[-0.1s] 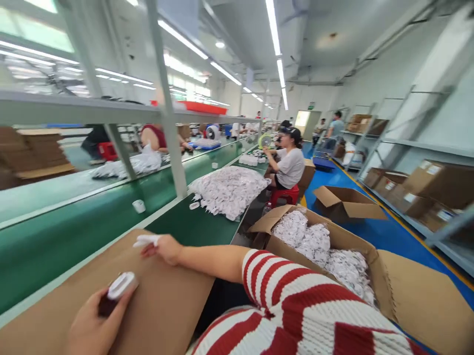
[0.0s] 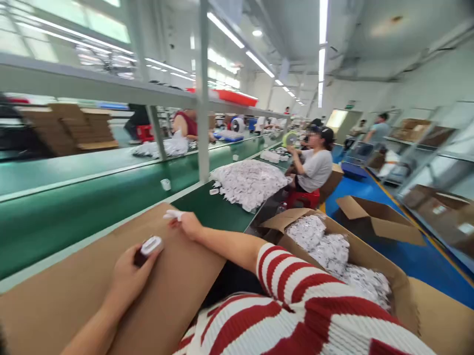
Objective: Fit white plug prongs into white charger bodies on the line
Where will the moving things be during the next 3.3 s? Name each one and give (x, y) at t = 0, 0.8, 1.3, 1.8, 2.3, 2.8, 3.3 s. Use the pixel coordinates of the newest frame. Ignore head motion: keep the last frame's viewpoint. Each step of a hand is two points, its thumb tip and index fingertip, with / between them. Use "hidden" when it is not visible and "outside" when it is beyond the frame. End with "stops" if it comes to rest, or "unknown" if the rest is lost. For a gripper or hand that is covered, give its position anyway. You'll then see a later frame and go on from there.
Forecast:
white charger with plug prongs: (150, 247) (127, 245) (82, 231) (49, 249) stops
white charger body: (166, 184) (166, 184) (166, 184) (129, 205) (175, 249) (183, 244) (183, 245)
white plug prong piece: (214, 191) (210, 200) (202, 204) (204, 200) (194, 212) (176, 238) (172, 238)
left hand: (156, 254)/(149, 251) (146, 234)/(133, 235) (113, 219)/(80, 219) (143, 201)/(136, 202) (179, 243)/(174, 238) (177, 244)/(175, 248) (177, 244)/(175, 248)
right hand: (173, 217)/(162, 217) (211, 199)/(212, 196) (199, 205)/(202, 198) (200, 196)/(203, 198) (194, 214)/(190, 208) (177, 237)/(173, 242) (181, 236)/(179, 241)

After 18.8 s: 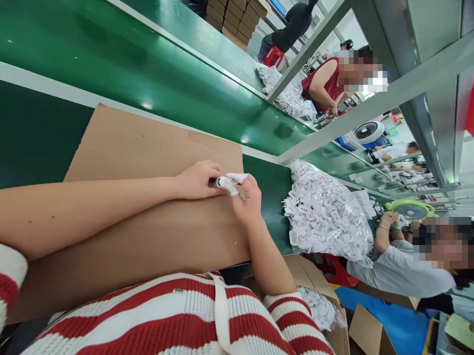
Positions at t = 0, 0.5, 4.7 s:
left hand: (228, 192)/(224, 187) (227, 193)/(220, 189) (222, 180)/(230, 176)
right hand: (231, 183)/(228, 175) (229, 183)/(223, 180) (245, 168)/(234, 165)

